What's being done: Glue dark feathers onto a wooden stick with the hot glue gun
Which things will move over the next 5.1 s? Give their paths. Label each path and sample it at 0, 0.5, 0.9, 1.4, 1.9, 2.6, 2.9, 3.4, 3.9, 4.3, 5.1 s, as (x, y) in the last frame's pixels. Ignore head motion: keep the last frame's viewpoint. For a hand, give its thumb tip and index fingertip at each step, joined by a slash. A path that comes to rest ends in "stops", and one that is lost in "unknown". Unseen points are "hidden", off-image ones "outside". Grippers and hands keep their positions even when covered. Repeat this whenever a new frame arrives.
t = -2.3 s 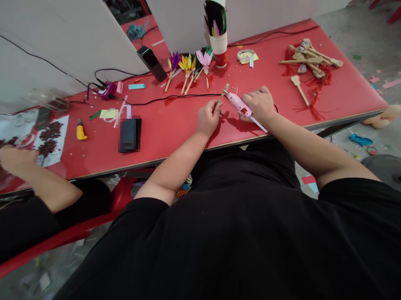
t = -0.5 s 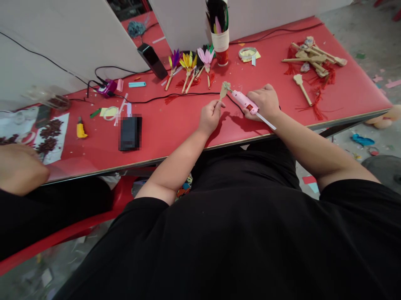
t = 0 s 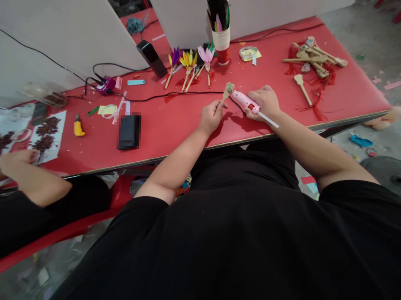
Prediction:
pink hot glue gun: (246, 102) (250, 96) (258, 55) (244, 51) (250, 64) (241, 70) stops
wooden stick with flat head: (226, 95) (227, 95) (230, 80) (231, 82) (215, 77) (222, 78) (223, 78) (225, 78) (227, 80) (227, 80) (229, 84)
small metal knife blade: (254, 60) (254, 60) (254, 60) (254, 60) (254, 60) (259, 64) (255, 71) (253, 68) (239, 67) (245, 64) (232, 75)
left hand: (225, 100)/(226, 110) (224, 101)/(225, 111) (228, 87)/(228, 99) (230, 86)/(231, 99) (218, 79)/(219, 91) (224, 81)/(224, 93) (225, 81)/(225, 94) (225, 81)/(226, 95) (227, 82)/(228, 96) (227, 85)/(228, 97) (229, 90)/(231, 96)
right hand: (238, 112)/(246, 105) (243, 108)/(247, 104) (256, 84)/(258, 90) (255, 88)/(256, 94) (261, 94)/(260, 82) (254, 67)/(259, 65) (257, 74)/(260, 69) (251, 74)/(255, 70) (236, 70)/(241, 69) (238, 69)/(242, 62) (229, 80)/(231, 79)

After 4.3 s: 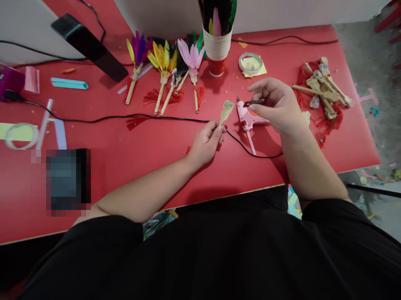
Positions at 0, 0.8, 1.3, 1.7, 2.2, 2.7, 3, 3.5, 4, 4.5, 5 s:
wooden stick with flat head: (224, 115) (225, 117) (226, 117) (229, 120) (231, 124) (228, 120) stops
small metal knife blade: (252, 103) (232, 110) (234, 107) (265, 82) (271, 82) (250, 100) (241, 107) (233, 110) (232, 109) (257, 85) (236, 109)
left hand: (225, 124)/(223, 134) (226, 127)/(227, 131) (226, 127)/(228, 131) (229, 130)/(230, 137) (231, 133)/(229, 140) (231, 130)/(228, 138) (230, 129)/(229, 134) stops
right hand: (242, 108)/(247, 96) (227, 116)/(230, 114) (230, 108)/(233, 108) (260, 78)/(268, 77) (257, 77)/(262, 89) (245, 96)/(253, 97) (235, 111)/(245, 103) (229, 116)/(234, 109) (227, 114)/(233, 104) (248, 89)/(264, 77) (230, 113)/(242, 99)

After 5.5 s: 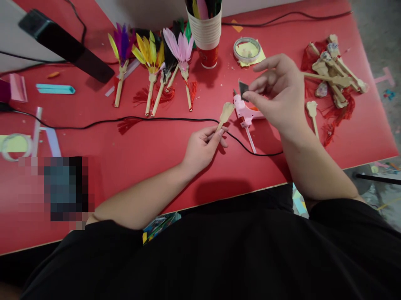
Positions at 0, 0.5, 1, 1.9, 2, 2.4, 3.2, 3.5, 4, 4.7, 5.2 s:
small metal knife blade: (244, 88) (229, 106) (239, 90) (243, 91) (232, 101) (235, 98) (227, 113) (228, 111) (237, 97) (237, 100) (235, 101)
right hand: (234, 93)/(253, 74) (222, 112)/(232, 95) (228, 98)/(246, 77) (232, 98)/(254, 75) (224, 107)/(242, 86) (224, 106)/(243, 92) (221, 120)/(228, 107) (222, 115)/(230, 105) (236, 107)/(253, 95) (230, 105)/(243, 100) (231, 105)/(239, 103)

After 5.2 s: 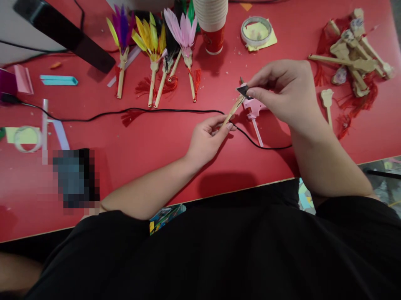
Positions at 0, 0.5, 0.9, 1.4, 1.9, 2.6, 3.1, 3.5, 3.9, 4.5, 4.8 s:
wooden stick with flat head: (233, 110) (227, 113) (228, 110) (224, 106) (219, 101) (213, 99) (215, 102) (219, 104) (214, 101) (217, 103) (216, 104)
small metal knife blade: (243, 90) (234, 100) (235, 106) (253, 81) (244, 91) (231, 112) (233, 114) stops
left hand: (237, 123)/(233, 119) (234, 119)/(232, 117) (233, 115)/(232, 116) (229, 115)/(228, 116) (228, 115)/(224, 123) (227, 119)/(220, 122) (228, 119)/(223, 121) (231, 119)/(224, 123) (229, 115)/(222, 119) (232, 117)/(224, 122) (232, 117)/(222, 123)
right hand: (239, 94)/(247, 92) (235, 105)/(235, 110) (238, 109)/(237, 112) (248, 85)/(261, 75) (237, 98)/(249, 85) (216, 128)/(223, 116) (219, 126)/(225, 110) (221, 120)/(228, 120) (234, 110)/(240, 95) (227, 124)/(236, 118) (227, 130)/(228, 106)

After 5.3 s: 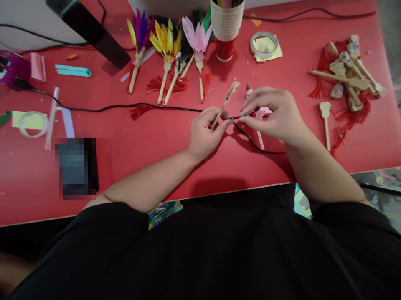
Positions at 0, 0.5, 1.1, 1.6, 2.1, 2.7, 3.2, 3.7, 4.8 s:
wooden stick with flat head: (224, 105) (222, 103) (220, 98) (216, 96) (212, 97) (213, 97) (219, 102) (224, 107) (221, 101)
small metal knife blade: (236, 118) (233, 117) (234, 111) (232, 110) (228, 109) (229, 109) (235, 114) (232, 121) (247, 99)
left hand: (238, 119)/(226, 123) (237, 117)/(227, 120) (231, 114)/(224, 116) (230, 111)/(221, 116) (225, 111)/(219, 114) (227, 112)/(218, 116) (228, 119)/(223, 119) (233, 123)/(228, 123) (231, 116)/(230, 117)
right hand: (233, 126)/(242, 117) (232, 123)/(242, 116) (232, 115)/(242, 111) (245, 101)/(251, 103) (271, 76)/(266, 99) (248, 93)/(251, 94) (258, 84)/(273, 74) (230, 125)/(235, 123) (235, 105)/(246, 105)

